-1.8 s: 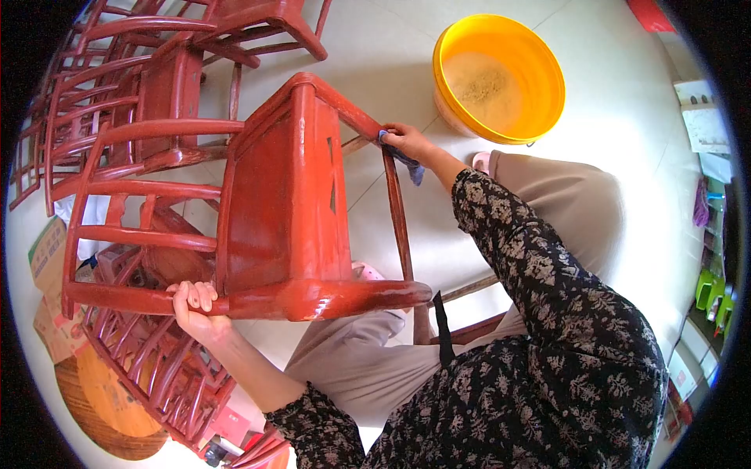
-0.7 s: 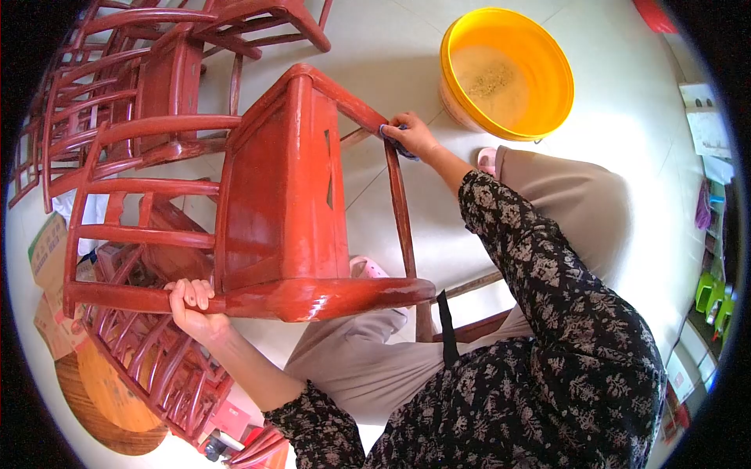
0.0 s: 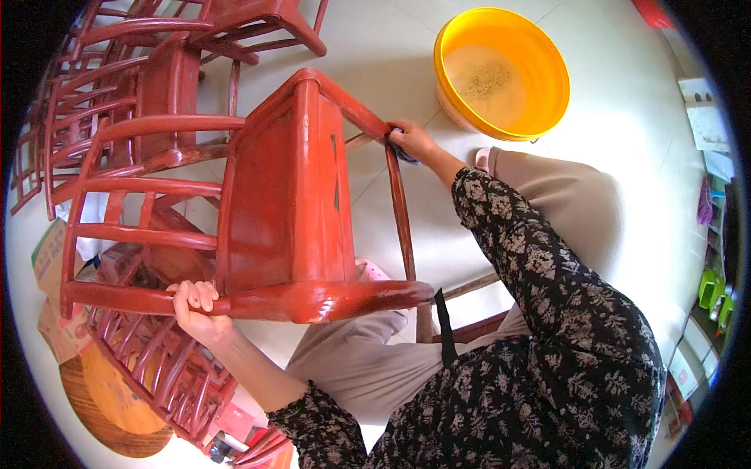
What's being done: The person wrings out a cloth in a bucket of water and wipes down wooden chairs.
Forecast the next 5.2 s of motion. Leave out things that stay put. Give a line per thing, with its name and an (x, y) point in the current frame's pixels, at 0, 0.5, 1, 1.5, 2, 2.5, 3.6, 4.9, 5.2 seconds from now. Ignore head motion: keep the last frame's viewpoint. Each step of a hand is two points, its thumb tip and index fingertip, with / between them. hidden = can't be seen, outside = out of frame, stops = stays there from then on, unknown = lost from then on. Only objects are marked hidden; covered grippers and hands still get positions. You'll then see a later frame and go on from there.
red wooden chair: (268, 197) (267, 197) (268, 197) (265, 197) (265, 199) (264, 202) (250, 207) (214, 174) (211, 182)
blue cloth: (400, 150) (403, 152) (403, 152) (386, 137) (409, 154) (383, 142) (395, 208) (283, 187) (281, 175)
left hand: (179, 284)/(176, 288) (179, 282)/(176, 288) (179, 282)/(177, 287) (179, 282)/(177, 289) (180, 282)/(175, 286) (180, 283)/(177, 292) (193, 251)/(187, 262) (171, 225)/(180, 230) (193, 231)/(203, 227)
right hand: (387, 134)/(381, 128) (386, 137)/(383, 131) (386, 138)/(382, 133) (386, 132)/(387, 128) (398, 133)/(395, 127) (388, 129)/(393, 131) (360, 183)/(354, 194) (324, 226)/(316, 200) (329, 191)/(339, 157)

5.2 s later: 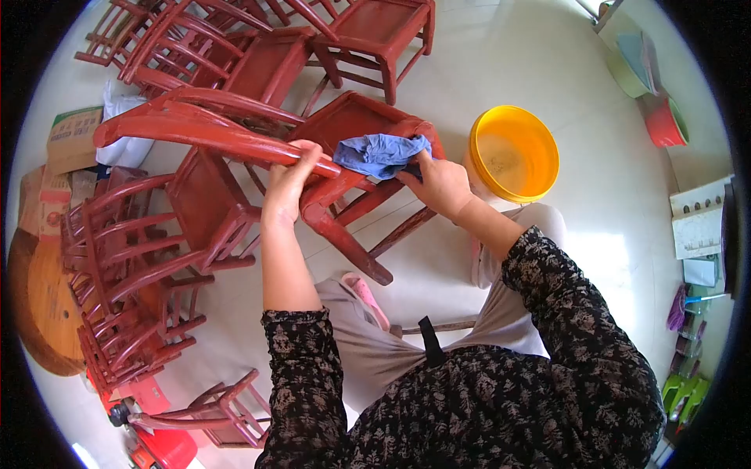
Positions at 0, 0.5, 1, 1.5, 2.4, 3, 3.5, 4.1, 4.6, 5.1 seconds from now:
blue cloth: (378, 154) (368, 177) (357, 183) stops
right hand: (405, 177)/(420, 160) (375, 226)/(382, 217) (369, 219)/(377, 174) (376, 215)/(384, 182) (378, 213)/(383, 179) stops

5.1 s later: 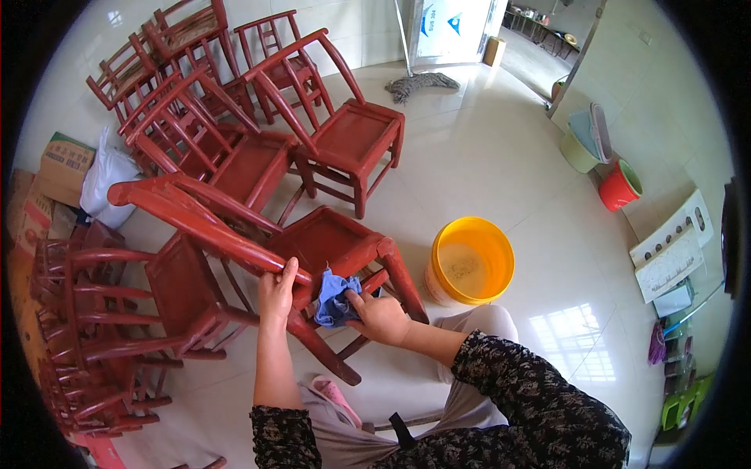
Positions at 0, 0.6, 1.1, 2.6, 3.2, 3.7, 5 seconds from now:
red wooden chair: (322, 240) (323, 240) (322, 239) (319, 245) (313, 249) (311, 257) (317, 254)
blue cloth: (334, 298) (335, 298) (335, 297) (331, 343) (325, 326) (299, 319) (354, 380)
left hand: (291, 258)/(292, 278) (292, 257)/(294, 278) (292, 259)/(290, 275) (293, 255)/(295, 273) (286, 253)/(292, 263) (271, 260)/(289, 258) (270, 252)/(283, 252)
right hand: (351, 324)/(350, 292) (352, 324)/(350, 293) (352, 325)/(350, 292) (354, 353)/(349, 339) (341, 339)/(337, 322) (311, 335)/(303, 315) (368, 387)/(361, 379)

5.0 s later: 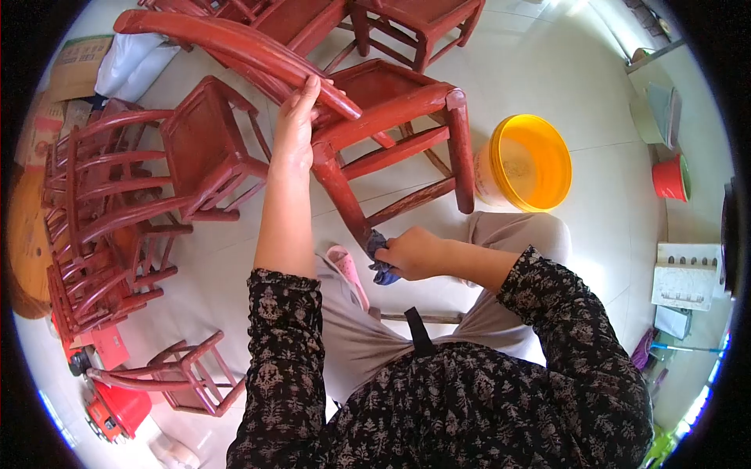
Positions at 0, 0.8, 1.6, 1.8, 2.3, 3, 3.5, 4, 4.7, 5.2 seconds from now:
red wooden chair: (375, 91) (390, 86) (378, 96) (383, 98) (389, 93) (397, 111) (435, 125) (424, 125) (443, 125) (443, 118)
blue cloth: (381, 258) (398, 160) (435, 178) (379, 221) (384, 267) (487, 146) (453, 136) (454, 120) (421, 97) (436, 74)
left hand: (314, 78)/(330, 84) (320, 83)/(334, 88) (318, 77)/(332, 87) (318, 77)/(331, 84) (318, 78)/(333, 86) (289, 80)/(284, 89) (363, 117)/(354, 114) (333, 98)/(322, 101) (353, 102)/(353, 101) (363, 108)/(365, 107)
right hand: (395, 269)/(390, 257) (392, 163)/(401, 154) (439, 199)/(439, 178) (380, 237)/(388, 212) (385, 257)/(380, 254) (481, 158)/(489, 144) (452, 154)/(455, 133) (455, 134)/(457, 121) (431, 107)/(432, 94) (429, 88)/(436, 74)

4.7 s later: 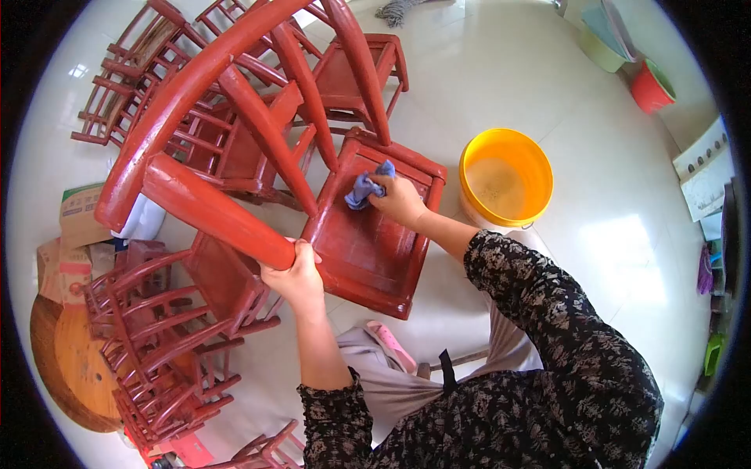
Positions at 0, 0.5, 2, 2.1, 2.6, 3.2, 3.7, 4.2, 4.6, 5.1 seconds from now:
red wooden chair: (370, 225) (370, 218) (371, 224) (369, 220) (356, 221) (365, 205) (377, 174) (367, 134) (372, 122) (374, 113)
blue cloth: (366, 188) (373, 157) (348, 167) (341, 187) (383, 208) (413, 268) (423, 236) (409, 192) (409, 181) (414, 257)
left hand: (298, 242)/(295, 243) (307, 242)/(307, 242) (309, 238)/(304, 240) (307, 238)/(302, 241) (279, 234)/(274, 234) (294, 219)/(282, 221) (296, 176)/(289, 178) (283, 114)/(274, 111) (327, 230)/(327, 214) (326, 414)/(331, 412)
right hand: (377, 194)/(375, 179) (372, 174)/(374, 156) (354, 194)/(351, 169) (349, 217)/(342, 188) (400, 231)/(393, 216) (396, 235)/(392, 244) (411, 200)/(415, 206) (396, 152)/(404, 156) (394, 147)/(398, 150) (404, 230)/(397, 242)

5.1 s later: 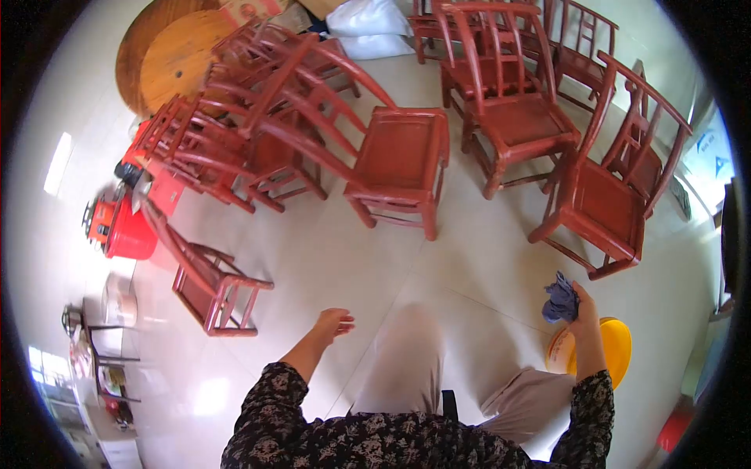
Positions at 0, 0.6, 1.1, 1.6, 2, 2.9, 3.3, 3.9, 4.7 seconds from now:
blue cloth: (560, 300) (539, 318) (552, 328) (533, 314) (538, 306) (572, 330) (578, 327) (594, 325) (486, 276)
red wooden chair: (399, 155) (400, 153) (406, 121) (406, 121) (406, 121) (428, 160) (455, 214) (488, 265) (475, 253)
left hand: (346, 310)/(348, 313) (410, 187)/(380, 206) (413, 147)/(384, 165) (288, 249)/(289, 252) (371, 166)/(373, 173) (413, 193)/(410, 196) (440, 254)/(443, 255) (467, 312)/(465, 312) (365, 132)/(361, 104)
right hand: (575, 281)/(563, 281) (554, 303)/(544, 302) (566, 318)/(558, 315) (544, 302)/(534, 300) (550, 298)/(542, 296) (588, 326)/(580, 322) (589, 323)/(581, 317) (605, 323)/(602, 313) (483, 290)/(497, 275)

